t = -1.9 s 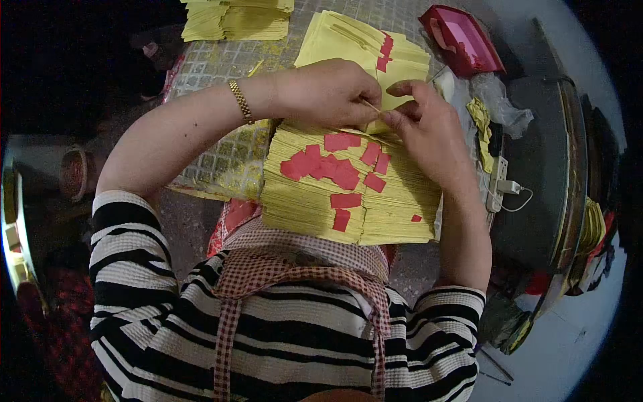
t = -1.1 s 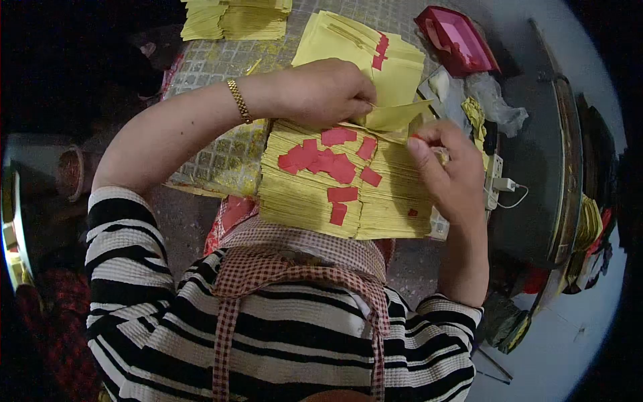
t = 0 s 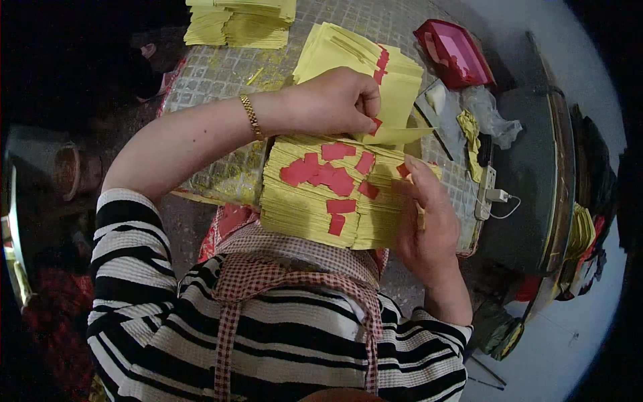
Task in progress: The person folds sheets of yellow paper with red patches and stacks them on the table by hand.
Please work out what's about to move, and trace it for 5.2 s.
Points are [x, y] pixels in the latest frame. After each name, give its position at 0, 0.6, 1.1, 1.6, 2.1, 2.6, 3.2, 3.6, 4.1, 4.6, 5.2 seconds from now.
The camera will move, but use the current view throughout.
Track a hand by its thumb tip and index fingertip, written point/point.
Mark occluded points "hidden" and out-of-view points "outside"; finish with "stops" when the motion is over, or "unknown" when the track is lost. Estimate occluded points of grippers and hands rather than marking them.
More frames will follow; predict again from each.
yellow paper sheet: [380, 135] [376, 133] [374, 110] stops
red paper patch: [376, 126] [375, 117] [375, 109] stops
left hand: [369, 126]/[367, 123] [363, 131]/[360, 131] [343, 145]/[342, 135] [340, 158]/[336, 145] [336, 212]/[340, 203] [352, 114]/[350, 108] [343, 106]/[346, 103] [338, 104]/[339, 102] [335, 113]/[337, 110] [333, 109]/[336, 107] [336, 105]/[338, 104]
right hand: [402, 199]/[399, 172] [392, 218]/[390, 188] [393, 211]/[395, 186] [374, 164]/[375, 133] [370, 213]/[367, 194] [379, 147]/[385, 140] [377, 148]/[389, 150] [379, 153]/[387, 152] stops

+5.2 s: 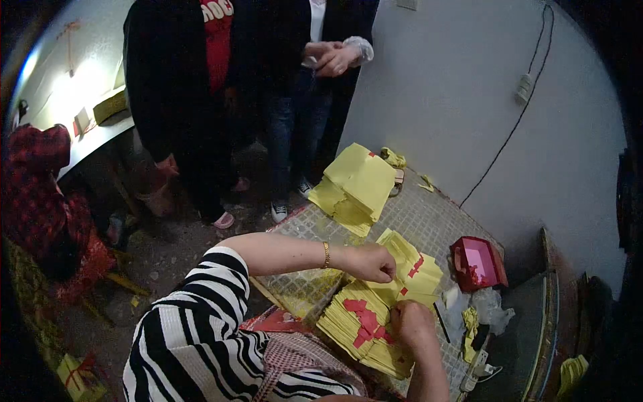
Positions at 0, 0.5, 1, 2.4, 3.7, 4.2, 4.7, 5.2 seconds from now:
left hand: [385, 279]/[386, 279] [385, 277]/[384, 278] [387, 277]/[386, 278] [397, 285]/[394, 286] [393, 299]/[388, 296] [392, 298]/[387, 297] [390, 297]/[387, 297] [389, 294]/[387, 296]
right hand: [396, 314]/[400, 317] [396, 314]/[399, 315] [396, 313]/[401, 312] [406, 300]/[408, 302] [406, 307]/[410, 294] [405, 304]/[412, 291] [406, 304]/[413, 289] [411, 320]/[416, 301]

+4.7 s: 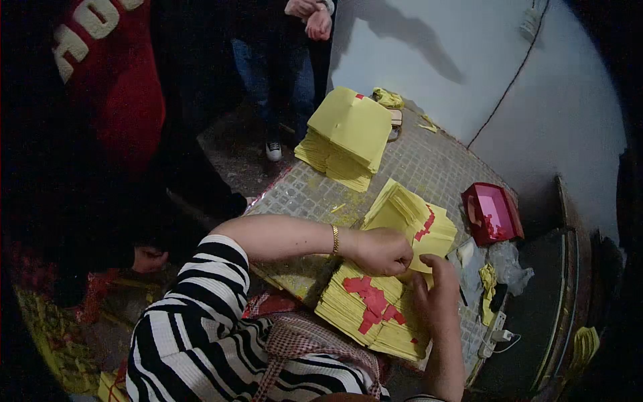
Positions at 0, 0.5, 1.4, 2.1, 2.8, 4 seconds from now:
red paper patch: hidden hidden [399, 315] [428, 278] hidden [411, 267]
right hand: [418, 278]/[425, 260] [424, 297]/[429, 277] [420, 322]/[413, 307] [427, 289]/[432, 280] [415, 281]/[419, 273] [417, 274]/[427, 246]

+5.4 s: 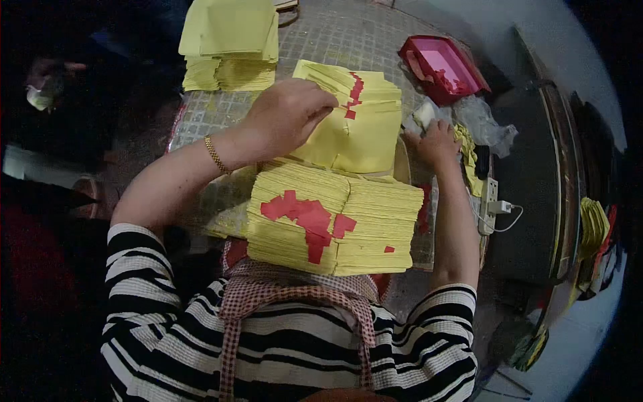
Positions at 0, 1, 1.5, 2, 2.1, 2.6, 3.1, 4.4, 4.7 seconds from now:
red paper patch: hidden hidden hidden hidden [344, 223] [338, 222] [347, 213] [337, 161] [335, 157]
left hand: [330, 108]/[334, 103] [332, 154]/[331, 152] [331, 157]/[323, 157] [340, 164]/[333, 166] [339, 163]/[333, 164] [333, 165]/[325, 168] [333, 167]/[327, 170] [340, 159]/[334, 158] [337, 167]/[333, 167]
right hand: [407, 131]/[434, 126] [369, 181]/[370, 177] [368, 174]/[367, 157] [370, 168]/[365, 151] [368, 173]/[360, 164] [362, 227]/[354, 210] [363, 233]/[355, 215] [362, 165]/[362, 141] [359, 166]/[360, 141]

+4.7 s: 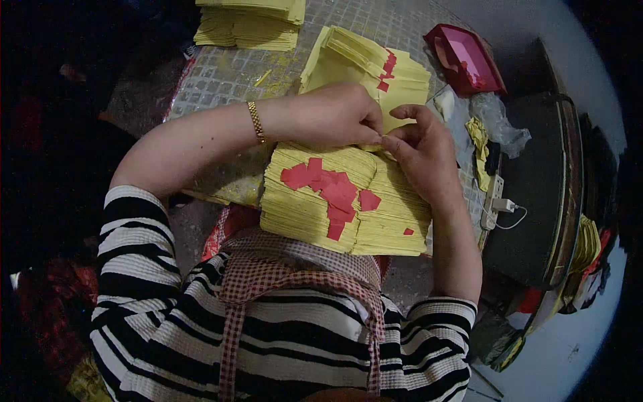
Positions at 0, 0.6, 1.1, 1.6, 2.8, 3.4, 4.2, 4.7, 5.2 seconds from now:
yellow paper sheet: [378, 144] [383, 126] [383, 126] [383, 126] hidden hidden hidden hidden hidden
yellow paper sheet: hidden [368, 144] [374, 143] [379, 148] [377, 140] [380, 145] [391, 114] stops
yellow paper sheet: hidden hidden hidden hidden hidden hidden [376, 138] [381, 144] [383, 150]
red paper patch: [369, 200] [369, 200] [369, 200] [369, 200] [383, 127] [384, 119] [386, 103] stops
left hand: [370, 140]/[365, 139] [390, 102]/[389, 88] [361, 131]/[352, 127] [367, 140]/[363, 143] [368, 136]/[361, 134] [377, 138]/[369, 137] [375, 109]/[369, 102] [370, 133]/[362, 132] [366, 140]/[358, 140]
right hand: [390, 142]/[394, 116] [392, 164]/[392, 156] [395, 156]/[395, 138] [396, 182]/[391, 164] [386, 147]/[388, 132] [398, 147]/[399, 124] [392, 132]/[393, 128] [398, 144]/[398, 120] [404, 199]/[399, 179]

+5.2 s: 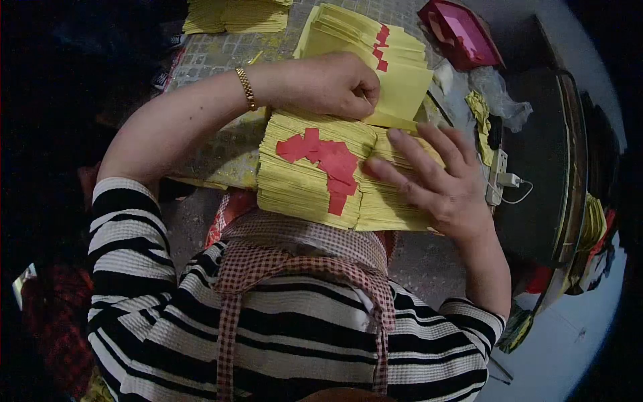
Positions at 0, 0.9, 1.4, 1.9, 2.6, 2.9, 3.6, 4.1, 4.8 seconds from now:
yellow paper sheet: [382, 120] [381, 111] [370, 106] [372, 110] [379, 99] [383, 88] stops
red paper patch: hidden hidden [380, 98] [381, 99] hidden hidden [380, 67] stops
red paper patch: hidden hidden [377, 180] [377, 180] [377, 180] [377, 180] [377, 180] [373, 177] [378, 101]
left hand: [364, 111]/[355, 112] [366, 101]/[361, 103] [367, 89]/[365, 90] [370, 101]/[364, 101] [371, 81]/[362, 80] [385, 71]/[383, 60] [368, 104]/[359, 106] [363, 113]/[355, 115] [361, 102]/[354, 100]
right hand: [407, 169]/[400, 147] [405, 179]/[409, 171] [390, 116]/[384, 101] [399, 109]/[401, 91] [394, 131]/[392, 119] [389, 120]/[393, 125] [396, 113]/[397, 91] [398, 195]/[394, 178] [387, 123]/[384, 109]

